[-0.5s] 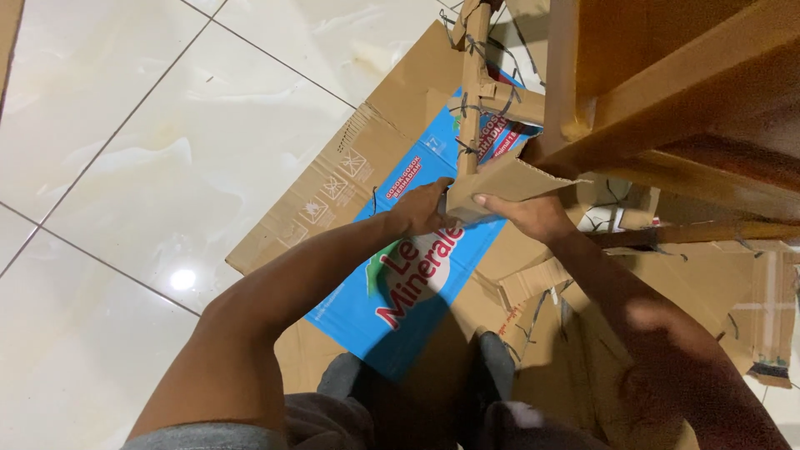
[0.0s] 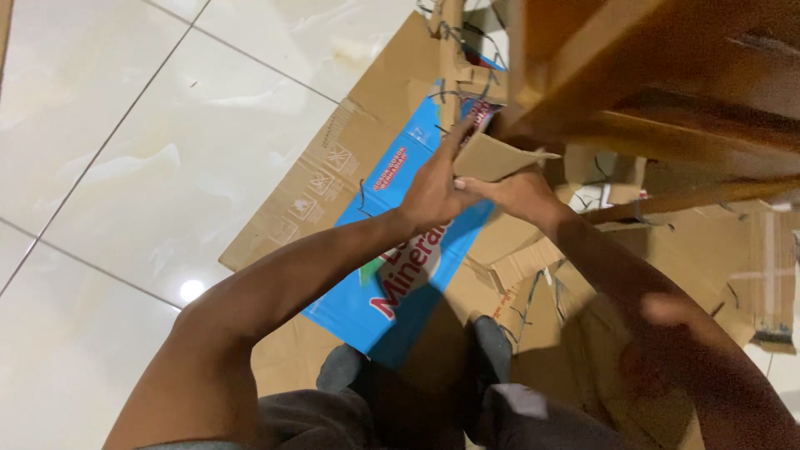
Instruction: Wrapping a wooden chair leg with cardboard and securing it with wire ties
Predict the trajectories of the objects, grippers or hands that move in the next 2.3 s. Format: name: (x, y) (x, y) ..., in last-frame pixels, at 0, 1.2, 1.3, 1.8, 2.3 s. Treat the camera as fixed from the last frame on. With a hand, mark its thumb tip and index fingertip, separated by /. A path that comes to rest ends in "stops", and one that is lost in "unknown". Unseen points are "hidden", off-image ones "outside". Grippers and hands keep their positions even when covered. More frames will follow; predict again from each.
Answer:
folded brown cardboard piece: (495, 161) (478, 167) (478, 167) (478, 167) hidden
left hand: (482, 183)/(473, 120) (378, 210)/(377, 155) (329, 202)/(322, 156) (222, 134)/(187, 119) (224, 116)/(197, 107)
right hand: (459, 187)/(477, 157) (391, 256)/(417, 261) (366, 245)/(389, 251) (266, 116)/(284, 127) outside

